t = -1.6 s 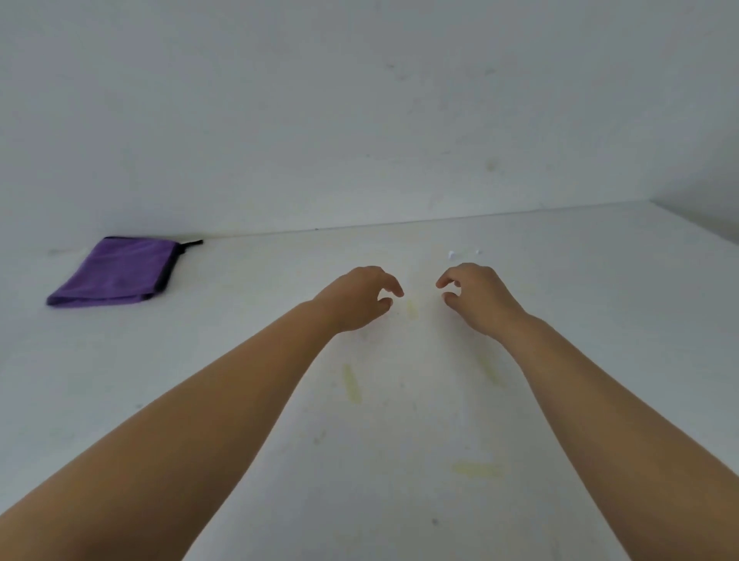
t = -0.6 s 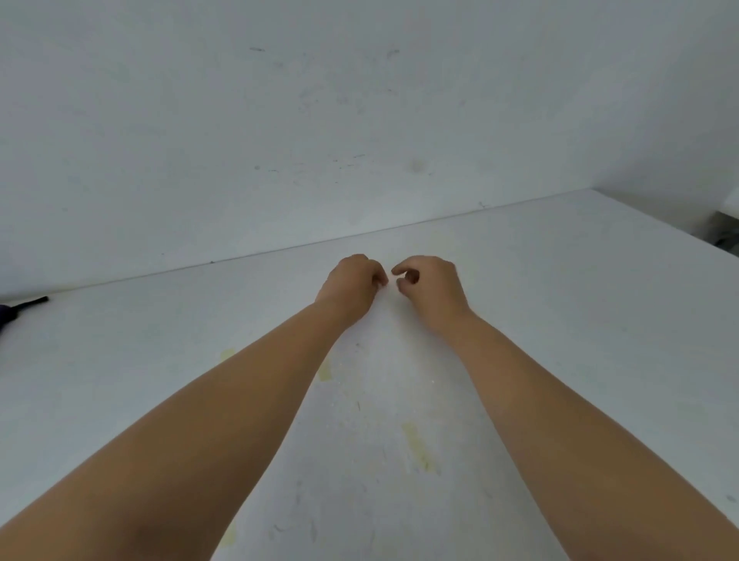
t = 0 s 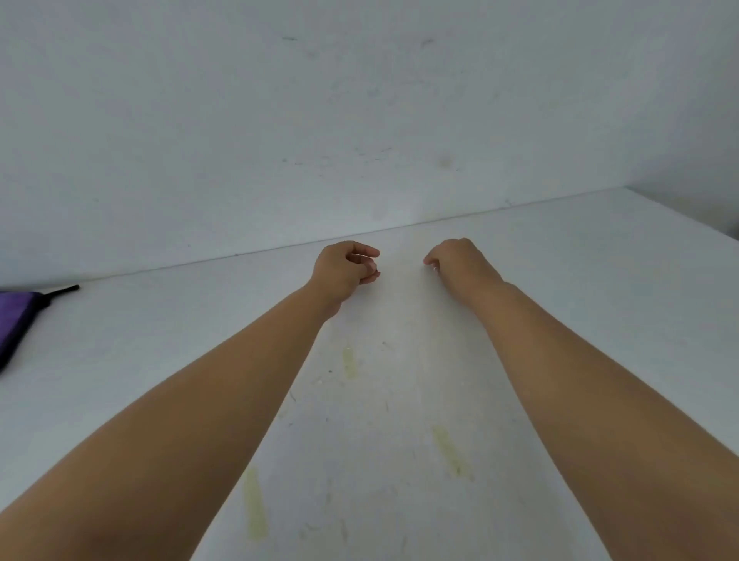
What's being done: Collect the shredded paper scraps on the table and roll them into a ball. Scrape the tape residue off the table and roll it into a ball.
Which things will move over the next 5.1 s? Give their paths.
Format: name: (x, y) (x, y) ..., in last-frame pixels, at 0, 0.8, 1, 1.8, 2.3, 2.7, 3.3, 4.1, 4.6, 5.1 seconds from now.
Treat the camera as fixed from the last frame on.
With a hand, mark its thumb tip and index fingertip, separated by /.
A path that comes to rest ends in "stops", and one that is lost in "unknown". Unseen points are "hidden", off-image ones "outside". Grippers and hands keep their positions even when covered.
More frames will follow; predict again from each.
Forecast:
small white paper scrap: hidden (80, 417) outside hidden hidden hidden hidden hidden hidden hidden
small white paper scrap: hidden (131, 454) outside hidden hidden hidden hidden hidden hidden hidden
left hand: (368, 268)/(375, 258) (99, 397)/(110, 362) outside outside outside outside outside outside outside (225, 543)/(224, 473)
right hand: (448, 265)/(432, 260) (185, 419)/(181, 394) (2, 529)/outside outside outside outside outside outside outside (267, 502)/(268, 459)

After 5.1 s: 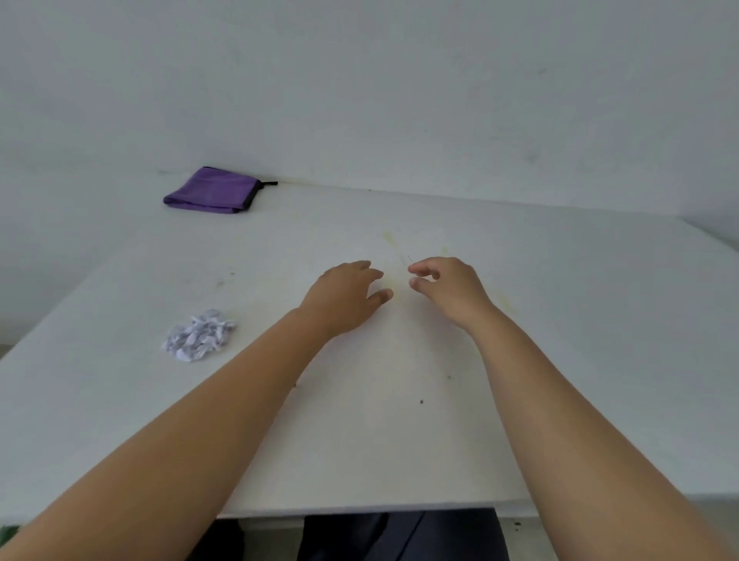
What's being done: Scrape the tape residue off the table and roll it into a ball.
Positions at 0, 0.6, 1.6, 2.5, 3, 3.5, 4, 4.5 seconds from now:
left hand: (388, 288)/(380, 271) (380, 293)/(379, 273) (384, 302)/(378, 275) stops
right hand: (411, 277)/(408, 267) (398, 273)/(392, 269) (397, 273)/(386, 277) (400, 275)/(385, 278) (396, 275)/(388, 276) (398, 275)/(388, 280) (397, 277)/(391, 273) (399, 277)/(390, 282)

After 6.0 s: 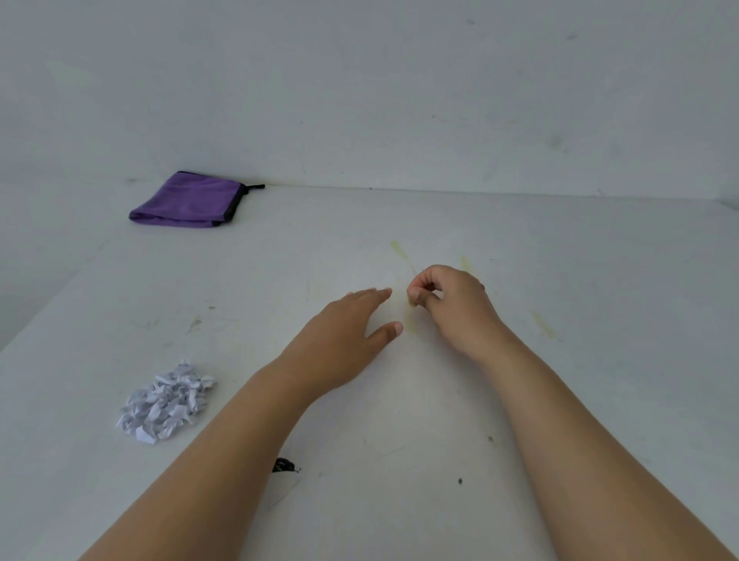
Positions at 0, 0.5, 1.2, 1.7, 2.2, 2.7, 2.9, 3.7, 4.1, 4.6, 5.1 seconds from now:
strip of yellowish tape: (411, 305) (420, 274) (403, 275) (399, 280) (398, 282) (394, 287) (394, 293) (211, 332) (202, 343) (200, 334) (128, 403)
left hand: (402, 320)/(391, 281) (409, 316)/(401, 299) (396, 277)/(398, 282) (391, 269)/(390, 274) (392, 268)/(392, 273) (393, 282)/(390, 285) (388, 282)/(380, 286) (179, 333)/(178, 325) (165, 344)/(165, 341) (169, 336)/(162, 332) (444, 402)/(447, 372)
right hand: (415, 287)/(407, 298) (424, 252)/(420, 261) (405, 258)/(402, 263) (400, 280)/(409, 274) (405, 261)/(410, 258) (400, 281)/(393, 294) (398, 280)/(385, 291) (184, 330)/(182, 339) (171, 344)/(176, 356) (181, 348)/(185, 337) (466, 377)/(461, 367)

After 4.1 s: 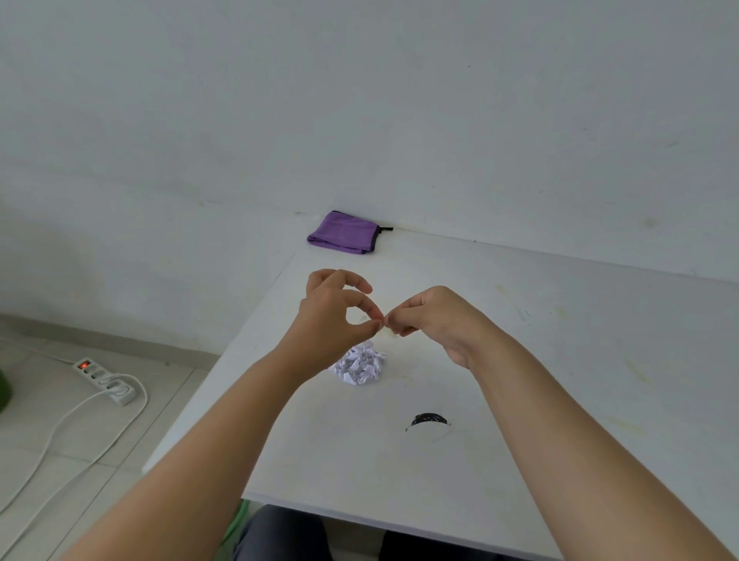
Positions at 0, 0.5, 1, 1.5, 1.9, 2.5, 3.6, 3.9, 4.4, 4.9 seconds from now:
strip of yellowish tape: (389, 327) (387, 322) (338, 357) stops
strip of yellowish tape: hidden hidden hidden (606, 416) (606, 416) (651, 418) (468, 316) (428, 310) (393, 319) (374, 315)
left hand: (383, 320)/(383, 319) (383, 316)/(384, 312) (559, 401)/(559, 384) (598, 429)/(592, 391) (599, 430)/(593, 393) (596, 428)/(588, 383) (467, 317)/(466, 318) (426, 304)/(418, 305) (390, 307)/(389, 309) (374, 303)/(372, 305)
right hand: (386, 321)/(386, 329) (392, 325)/(395, 318) (576, 389)/(572, 380) (613, 407)/(592, 401) (609, 403)/(600, 411) (653, 403)/(656, 415) (470, 310)/(480, 309) (430, 319)/(436, 315) (392, 336)/(394, 331) (373, 306)/(371, 306)

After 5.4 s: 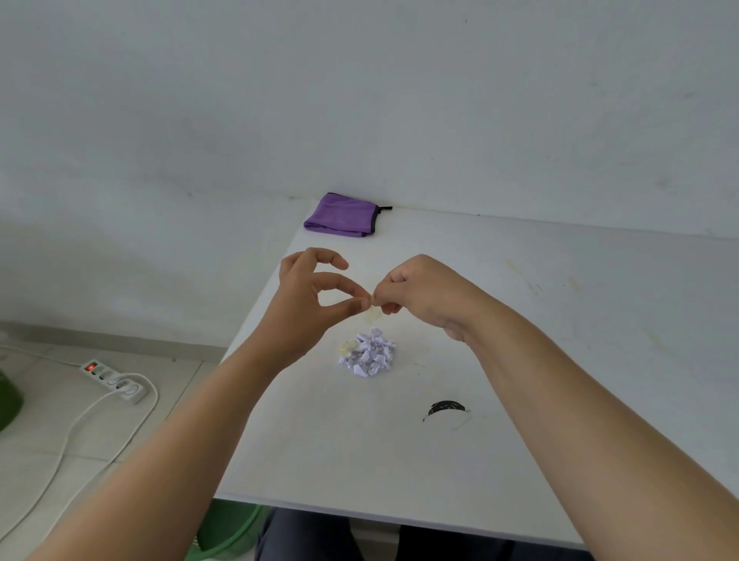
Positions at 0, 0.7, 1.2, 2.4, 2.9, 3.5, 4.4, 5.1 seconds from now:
strip of yellowish tape: (373, 312) (370, 314) (371, 316) (379, 335) stops
left hand: (369, 299)/(367, 294) (370, 314)/(365, 309) (371, 309)/(364, 303) (646, 354)/(640, 336) (645, 349)/(631, 319) stops
right hand: (372, 297)/(375, 310) (372, 310)/(368, 303) (369, 311)/(382, 321) (680, 361)/(667, 354) (667, 326)/(639, 331) (659, 327)/(645, 333) stops

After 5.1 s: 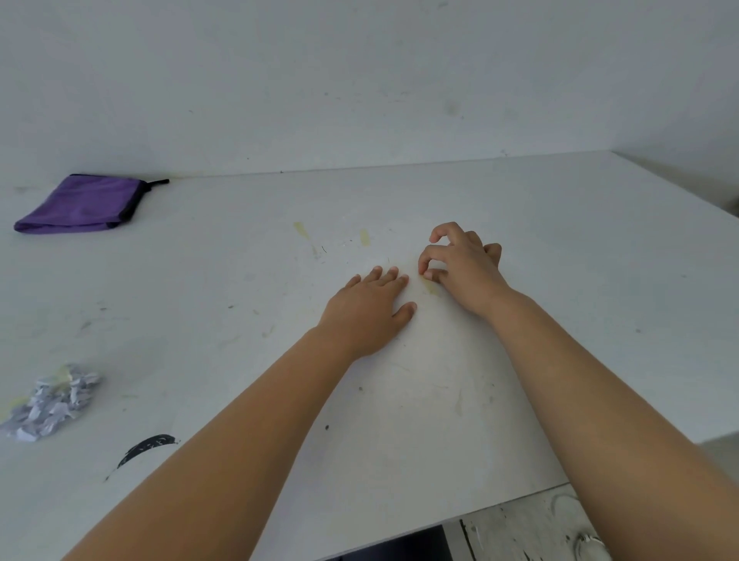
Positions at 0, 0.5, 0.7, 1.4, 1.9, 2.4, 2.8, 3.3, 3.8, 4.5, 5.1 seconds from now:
strip of yellowish tape: (430, 286) (430, 286) (430, 286) (432, 284) (415, 260) (317, 234) (233, 245) (117, 253) (13, 285) outside outside
left hand: (412, 298)/(405, 266) (410, 298)/(405, 267) (411, 298)/(404, 267) (410, 299)/(405, 269) (406, 270)/(402, 252) (312, 232)/(313, 234) (237, 250)/(237, 253) (118, 251)/(115, 248) outside outside outside
right hand: (432, 270)/(423, 276) (431, 273)/(422, 272) (428, 272)/(419, 274) (453, 270)/(438, 281) (432, 244)/(419, 257) (331, 215)/(319, 233) (241, 240)/(245, 236) (125, 252)/(142, 231) (36, 296)/(51, 282) outside (3, 332)/(5, 348)

